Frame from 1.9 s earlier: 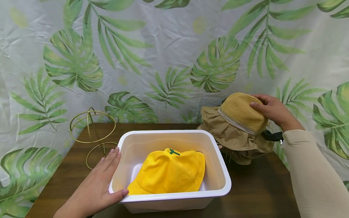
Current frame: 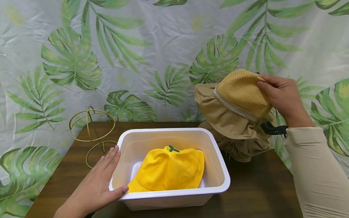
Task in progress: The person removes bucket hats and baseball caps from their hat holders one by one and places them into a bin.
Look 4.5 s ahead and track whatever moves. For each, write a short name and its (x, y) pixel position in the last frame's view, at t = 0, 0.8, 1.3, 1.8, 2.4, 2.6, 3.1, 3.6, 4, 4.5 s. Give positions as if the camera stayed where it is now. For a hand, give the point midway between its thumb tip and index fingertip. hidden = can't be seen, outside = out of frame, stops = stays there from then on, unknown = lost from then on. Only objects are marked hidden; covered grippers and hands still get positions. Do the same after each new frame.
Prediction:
straw bucket hat with khaki brim: (239, 104) (228, 99) (216, 100) (199, 107) (182, 116) (180, 117) (172, 131) (172, 144) (169, 151) (169, 153)
right hand: (258, 80) (249, 75) (240, 75) (221, 84) (203, 97) (203, 97) (189, 114) (183, 127) (176, 139) (173, 144)

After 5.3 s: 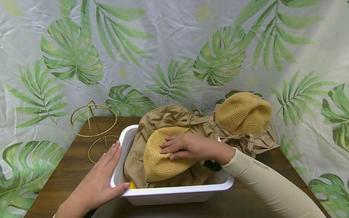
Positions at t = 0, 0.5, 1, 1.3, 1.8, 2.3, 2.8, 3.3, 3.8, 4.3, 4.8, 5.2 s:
straw bucket hat with khaki brim: (170, 153) (170, 155) (170, 156) (172, 155) (172, 158) (171, 162) stops
right hand: (169, 155) (165, 162) (170, 146) (172, 119) (168, 133) (170, 152) (169, 158) unknown

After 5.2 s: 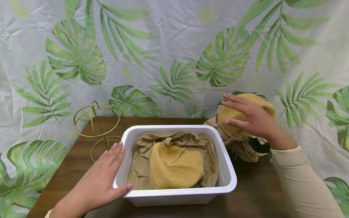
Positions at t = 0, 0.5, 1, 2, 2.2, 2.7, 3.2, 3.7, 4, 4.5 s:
straw bucket hat with beige brim and bow: (239, 124) (239, 124) (239, 124) (244, 123) (243, 122) (243, 122) (244, 122) (244, 118) (246, 115) (245, 111)
right hand: (225, 113) (246, 104) (254, 102) (250, 103) (250, 103) (250, 102) (252, 100) (255, 95) (257, 91) (258, 86)

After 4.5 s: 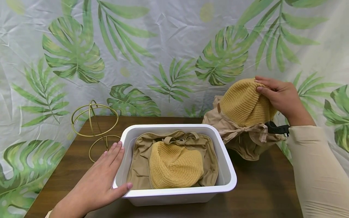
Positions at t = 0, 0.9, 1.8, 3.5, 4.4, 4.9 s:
straw bucket hat with beige brim and bow: (244, 111) (241, 105) (253, 107) (223, 112) (205, 120) (196, 123)
right hand: (257, 85) (253, 78) (268, 79) (233, 81) (211, 94) (202, 103)

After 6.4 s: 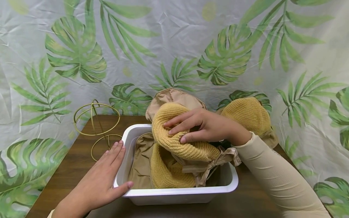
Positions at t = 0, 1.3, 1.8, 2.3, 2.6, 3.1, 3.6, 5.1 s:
straw bucket hat with beige brim and bow: (184, 134) (189, 133) (180, 142) (175, 147) (174, 149) (171, 152) (169, 157) (169, 162)
right hand: (178, 138) (202, 117) (196, 141) (184, 154) unknown

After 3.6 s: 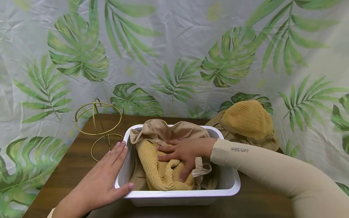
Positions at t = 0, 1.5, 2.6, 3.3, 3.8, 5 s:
straw bucket hat with beige brim and bow: (171, 158) (172, 163) (167, 167) (169, 167) (172, 165) (172, 165)
right hand: (171, 168) (154, 140) (153, 173) (157, 162) (198, 123) (250, 101)

